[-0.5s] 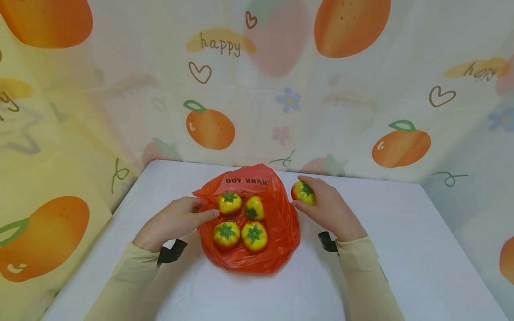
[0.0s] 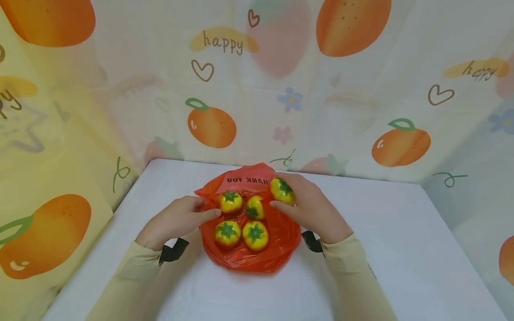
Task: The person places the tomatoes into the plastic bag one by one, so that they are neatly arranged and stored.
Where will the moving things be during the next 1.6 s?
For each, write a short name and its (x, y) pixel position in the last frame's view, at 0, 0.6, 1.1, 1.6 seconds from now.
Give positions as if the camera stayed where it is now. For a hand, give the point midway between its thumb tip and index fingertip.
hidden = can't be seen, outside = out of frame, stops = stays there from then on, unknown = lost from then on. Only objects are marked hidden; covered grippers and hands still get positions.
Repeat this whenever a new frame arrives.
yellow-red tomato with green top: (282, 190) (242, 200) (235, 203) (236, 207)
right hand: (268, 189) (227, 199) (221, 201) (222, 205)

